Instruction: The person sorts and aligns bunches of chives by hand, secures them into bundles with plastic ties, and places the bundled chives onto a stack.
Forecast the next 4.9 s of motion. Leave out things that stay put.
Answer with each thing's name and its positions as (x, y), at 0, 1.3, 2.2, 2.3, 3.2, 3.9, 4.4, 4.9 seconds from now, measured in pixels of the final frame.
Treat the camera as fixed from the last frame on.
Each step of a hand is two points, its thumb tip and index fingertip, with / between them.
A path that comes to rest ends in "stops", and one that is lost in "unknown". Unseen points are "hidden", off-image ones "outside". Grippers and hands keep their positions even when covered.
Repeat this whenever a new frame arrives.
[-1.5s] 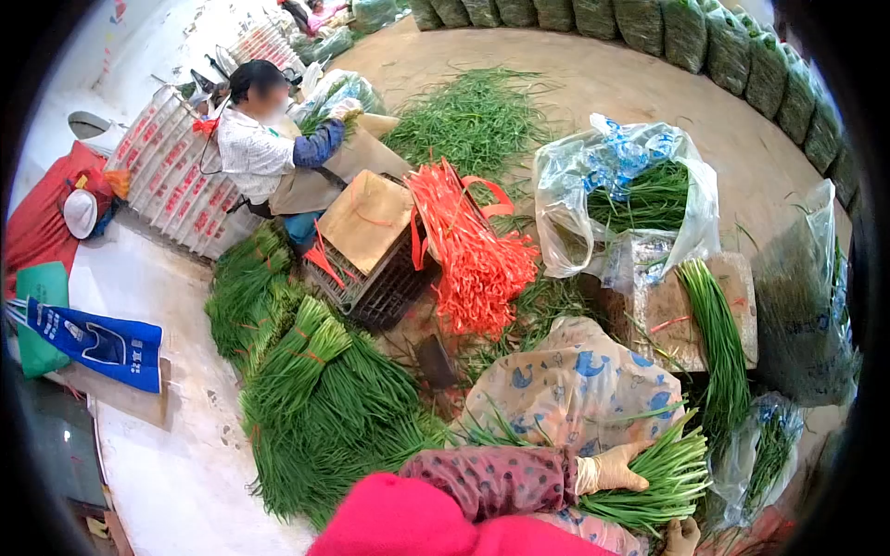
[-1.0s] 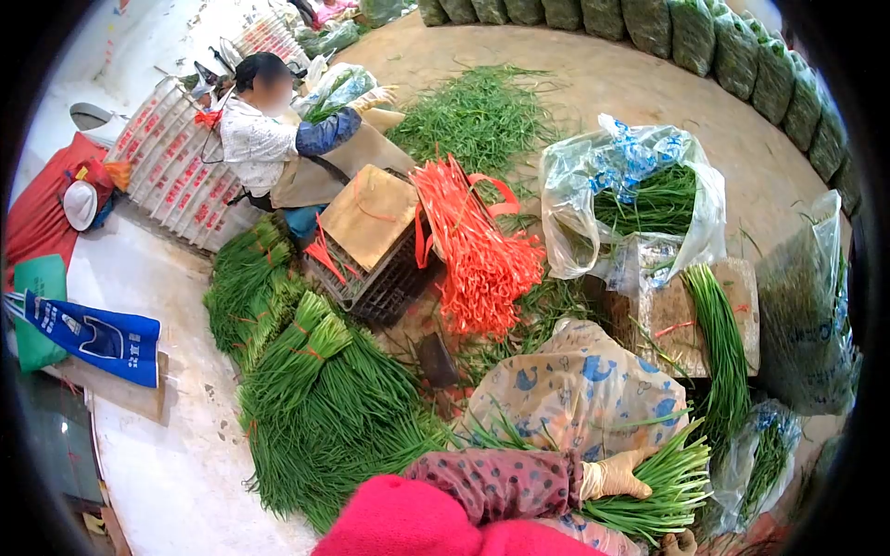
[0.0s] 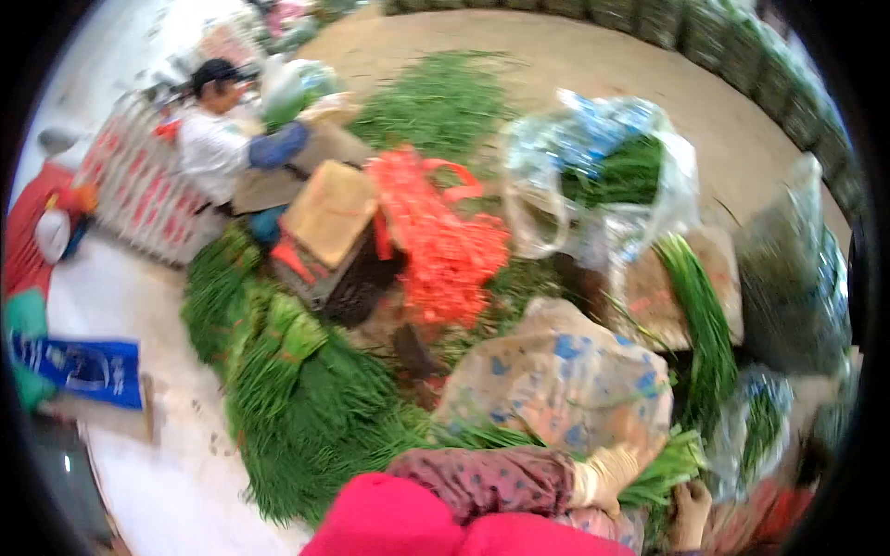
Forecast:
bunch of green chives: (651, 475) (647, 465) (648, 478) (645, 474) (641, 473) (642, 484) (632, 489) (673, 471)
left hand: (608, 519)/(662, 429) (632, 504)/(666, 415) (661, 454)/(672, 412) (660, 448)/(673, 410) (663, 443)/(676, 415) (660, 465)/(686, 429) (661, 461)/(682, 415) (640, 455)/(679, 407)
right hand: (682, 478)/(679, 483) (681, 476)/(698, 420) (692, 449)/(696, 450) (734, 454)/(739, 452) (685, 472)/(697, 415) (694, 470)/(701, 423) (697, 443)/(697, 428) (766, 437)/(764, 426)

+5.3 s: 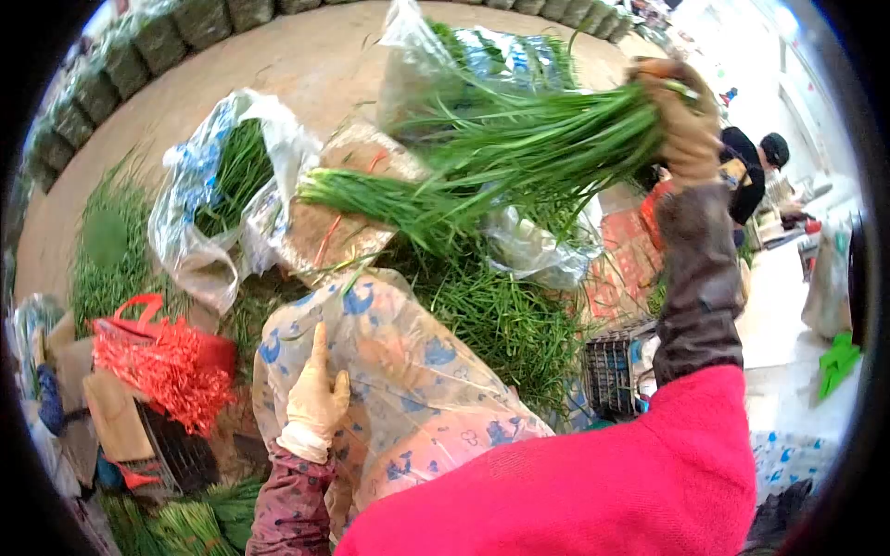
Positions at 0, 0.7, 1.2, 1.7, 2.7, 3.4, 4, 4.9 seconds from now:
bunch of green chives: (563, 139) (398, 339) (396, 343) (352, 299) (268, 124) (368, 194) (372, 202) (378, 204)
left hand: (342, 379)/(316, 327) (284, 306)/(352, 221) (317, 293)/(373, 258) (333, 226)/(311, 183) (296, 41)/(265, 4) (324, 166)/(327, 160) (220, 223)/(215, 222) (183, 247)/(178, 223)
right hand: (648, 81)/(654, 64) (342, 281)/(304, 230) (327, 255)/(307, 238) (331, 146)/(323, 140) (308, 177)/(356, 36) (391, 190)/(376, 158) (355, 206)/(350, 158) (361, 205)/(351, 161)

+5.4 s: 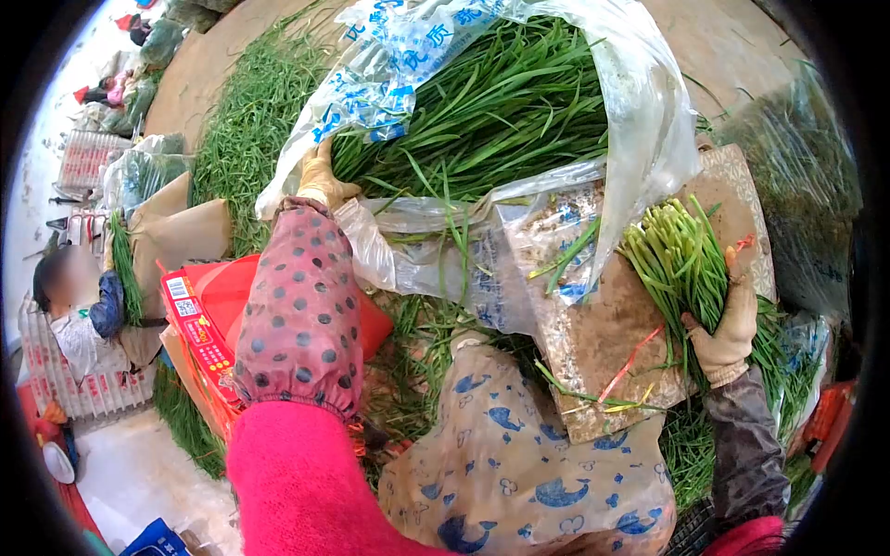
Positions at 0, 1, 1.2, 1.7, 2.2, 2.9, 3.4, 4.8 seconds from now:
bunch of green chives: (424, 150) (418, 128) (424, 126) (465, 145) (418, 214) (541, 372) (610, 450) outside
left hand: (351, 191)/(324, 135) (346, 194)/(345, 188) (346, 192)/(342, 181) (410, 244)/(405, 239) (437, 376)/(454, 362) (592, 525)/(596, 497) outside/(618, 509) unknown
right hand: (697, 313)/(736, 248) (695, 317)/(739, 249) (695, 317)/(741, 249) (694, 317)/(739, 251) (696, 323)/(743, 250) outside/(604, 452) outside/(656, 545) unknown

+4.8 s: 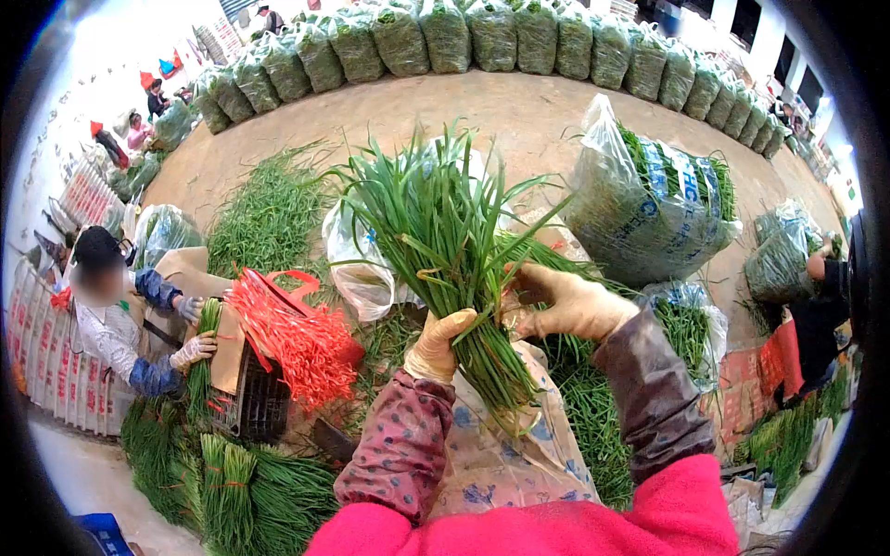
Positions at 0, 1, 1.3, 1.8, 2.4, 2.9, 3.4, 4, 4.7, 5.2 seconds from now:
bunch of green chives: (452, 278) (460, 332) (459, 347) (465, 352) (469, 328) (461, 343) (456, 332) (458, 314) (477, 298) (461, 282)
left hand: (470, 314)/(479, 283) (444, 354)/(479, 338) (428, 371)/(458, 355) (456, 381)/(495, 358) (488, 374)/(488, 341) (473, 378)/(477, 353) (465, 320)/(467, 307) (425, 257)/(429, 256) (472, 266)/(477, 257) (475, 278)/(478, 262)
right hand: (517, 332)/(508, 273) (496, 337)/(498, 322) (504, 375)/(513, 364) (520, 433)/(533, 430) (470, 341)/(487, 296) (485, 328)/(490, 318) (480, 326)/(486, 312) (635, 354)/(619, 393) (547, 352)/(541, 340) (482, 326)/(489, 310)

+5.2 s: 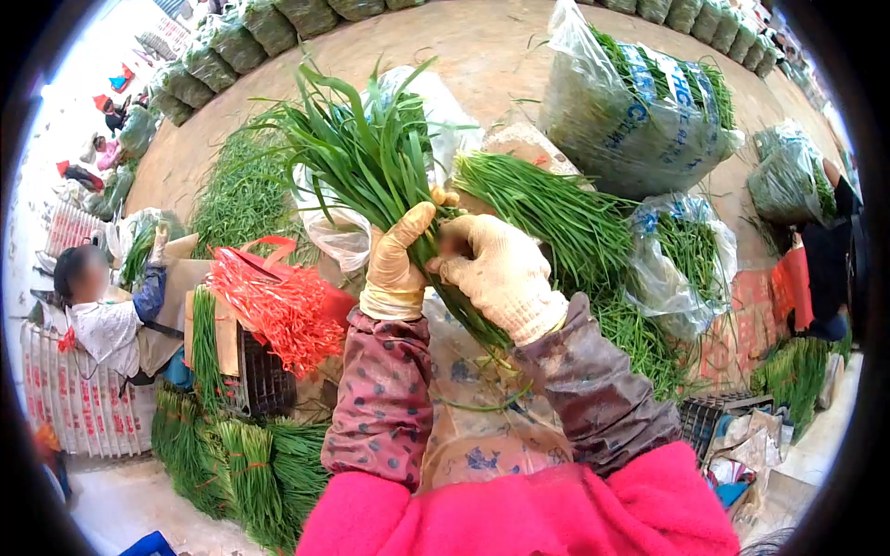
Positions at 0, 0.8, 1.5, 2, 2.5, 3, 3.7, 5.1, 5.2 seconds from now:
bunch of green chives: (410, 215) (399, 259) (427, 300) (438, 328) (422, 306) (401, 297) (386, 249) (449, 122) (462, 161)
left hand: (425, 208)/(429, 189) (355, 223)/(364, 212) (377, 251)/(378, 210) (372, 271)/(385, 264) (368, 247)/(380, 237) (338, 223)/(350, 218) (296, 210)/(305, 203) (479, 148)/(454, 114) (488, 187)/(477, 160)
right hand: (443, 263)/(451, 243) (624, 392)/(627, 381) (511, 329)/(502, 288) (582, 375)/(570, 365) (612, 349)/(618, 283) (505, 406)/(491, 344) (587, 368)/(592, 312) (471, 171)/(453, 138) (480, 201)/(463, 159)

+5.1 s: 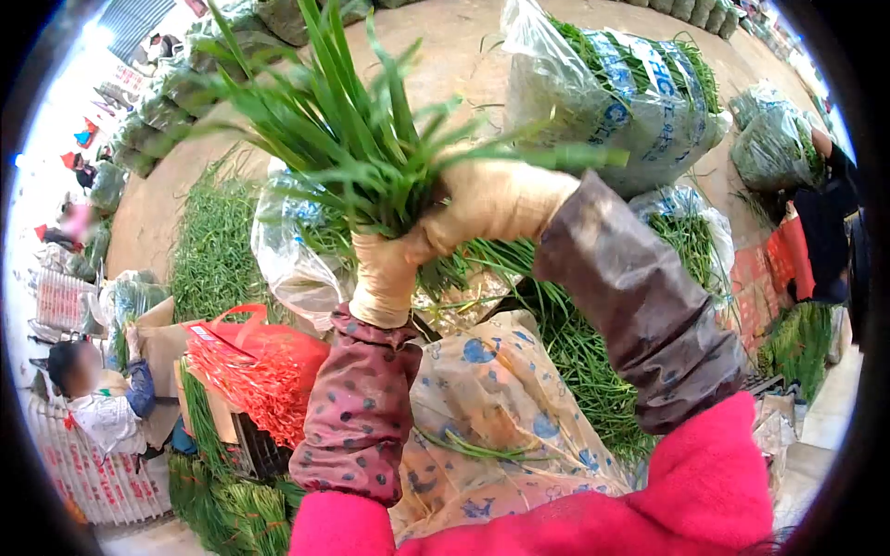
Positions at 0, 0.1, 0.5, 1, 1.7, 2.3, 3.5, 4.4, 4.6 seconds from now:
bunch of green chives: (382, 188) (413, 219) (393, 263) (477, 229) (498, 404) (473, 420) (500, 417) (509, 397) (512, 397)
left hand: (425, 215)/(389, 173) (449, 244)/(433, 210) (444, 285)/(411, 249) (528, 405)/(534, 357) (484, 400)/(535, 369) (456, 481)/(481, 446) (467, 481)/(484, 447) (494, 473)/(494, 452) (501, 472)/(501, 448)
right hand: (418, 254)/(392, 205) (439, 272)/(413, 220) (390, 266)/(378, 227) (456, 230)/(455, 204) (507, 483)/(482, 477) (603, 379)/(524, 345) (572, 420)/(565, 402) (558, 385)/(569, 318) (562, 369)/(556, 325)

